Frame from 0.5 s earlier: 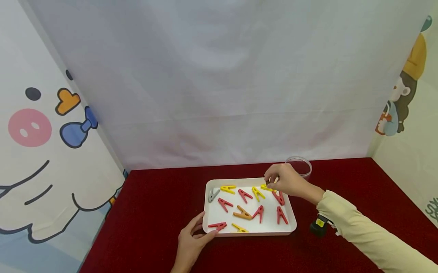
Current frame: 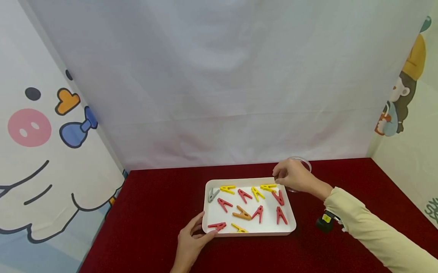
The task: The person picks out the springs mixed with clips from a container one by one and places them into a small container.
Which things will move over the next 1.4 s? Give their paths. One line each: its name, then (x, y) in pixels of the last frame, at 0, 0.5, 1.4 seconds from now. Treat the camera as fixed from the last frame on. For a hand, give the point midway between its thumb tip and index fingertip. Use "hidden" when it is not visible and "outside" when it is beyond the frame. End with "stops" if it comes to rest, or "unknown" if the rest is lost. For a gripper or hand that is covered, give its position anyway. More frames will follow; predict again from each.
small metal spring: (276, 177) (284, 172) (293, 166)
right hand: (269, 177) (276, 171) (285, 166)

